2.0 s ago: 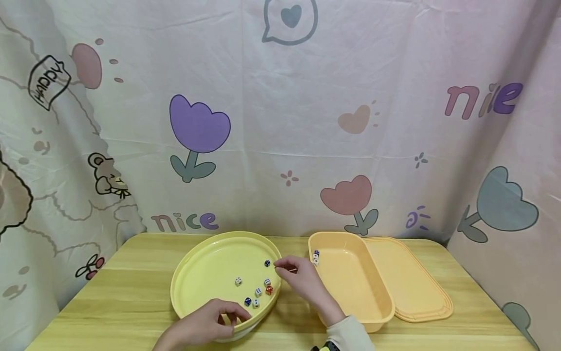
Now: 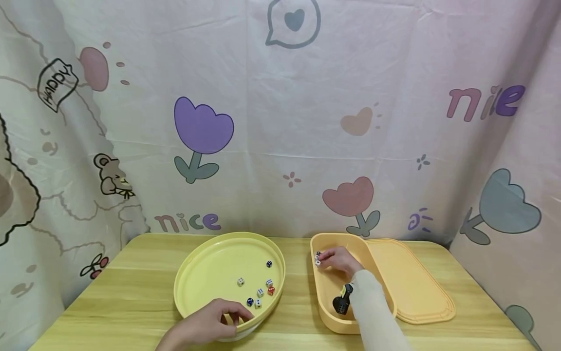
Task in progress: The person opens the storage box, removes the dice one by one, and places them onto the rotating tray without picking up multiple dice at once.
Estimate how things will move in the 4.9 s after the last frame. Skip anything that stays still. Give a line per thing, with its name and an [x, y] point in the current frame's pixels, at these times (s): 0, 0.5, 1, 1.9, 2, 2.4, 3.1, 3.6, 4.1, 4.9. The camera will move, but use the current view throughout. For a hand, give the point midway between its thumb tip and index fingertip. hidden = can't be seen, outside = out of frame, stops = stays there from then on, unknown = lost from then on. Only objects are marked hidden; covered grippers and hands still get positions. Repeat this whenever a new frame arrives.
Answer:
white die: [317, 262] [318, 262] [320, 259] [320, 247] [319, 245] [311, 240] [278, 266] [267, 278] [267, 282] [266, 297]
right hand: [314, 268] [315, 270] [317, 268] [314, 251] [313, 249] [305, 245] [270, 272] [260, 286] stops

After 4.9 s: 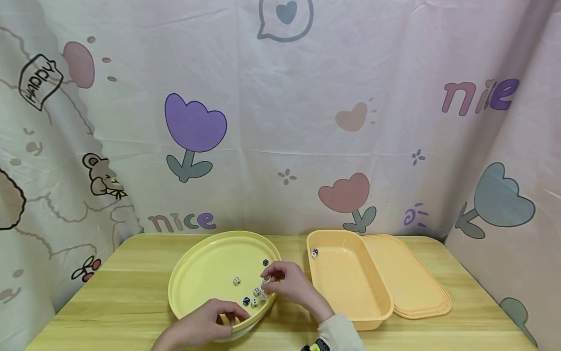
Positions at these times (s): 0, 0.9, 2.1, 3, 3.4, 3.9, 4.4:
right hand: [256, 286] [256, 280] [310, 231] [312, 253] [312, 256] stops

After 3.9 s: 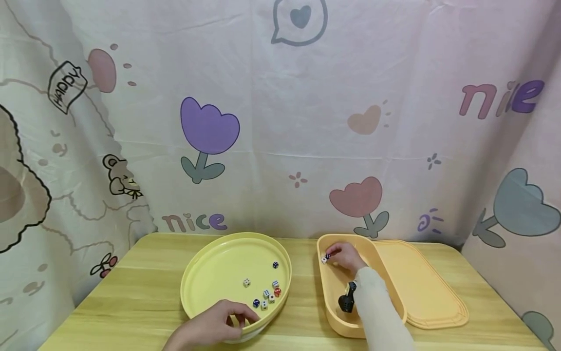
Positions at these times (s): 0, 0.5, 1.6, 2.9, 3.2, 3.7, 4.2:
blue die: [327, 255] [331, 254] [305, 243] [282, 268] [284, 268] [270, 287] [270, 287]
right hand: [323, 262] [327, 260] [299, 248] [275, 273] [277, 271] [278, 269] [280, 266]

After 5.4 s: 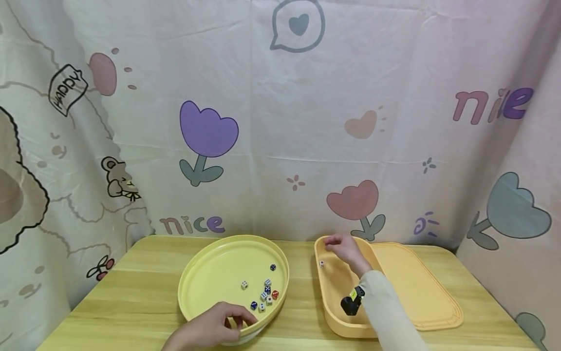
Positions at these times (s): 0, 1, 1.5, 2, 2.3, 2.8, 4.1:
white die: [322, 263] [321, 263] [323, 262] [325, 254] [327, 247] [315, 241] hidden
right hand: [321, 249] [317, 269] [317, 269] [320, 260] [321, 253] [310, 247] unknown

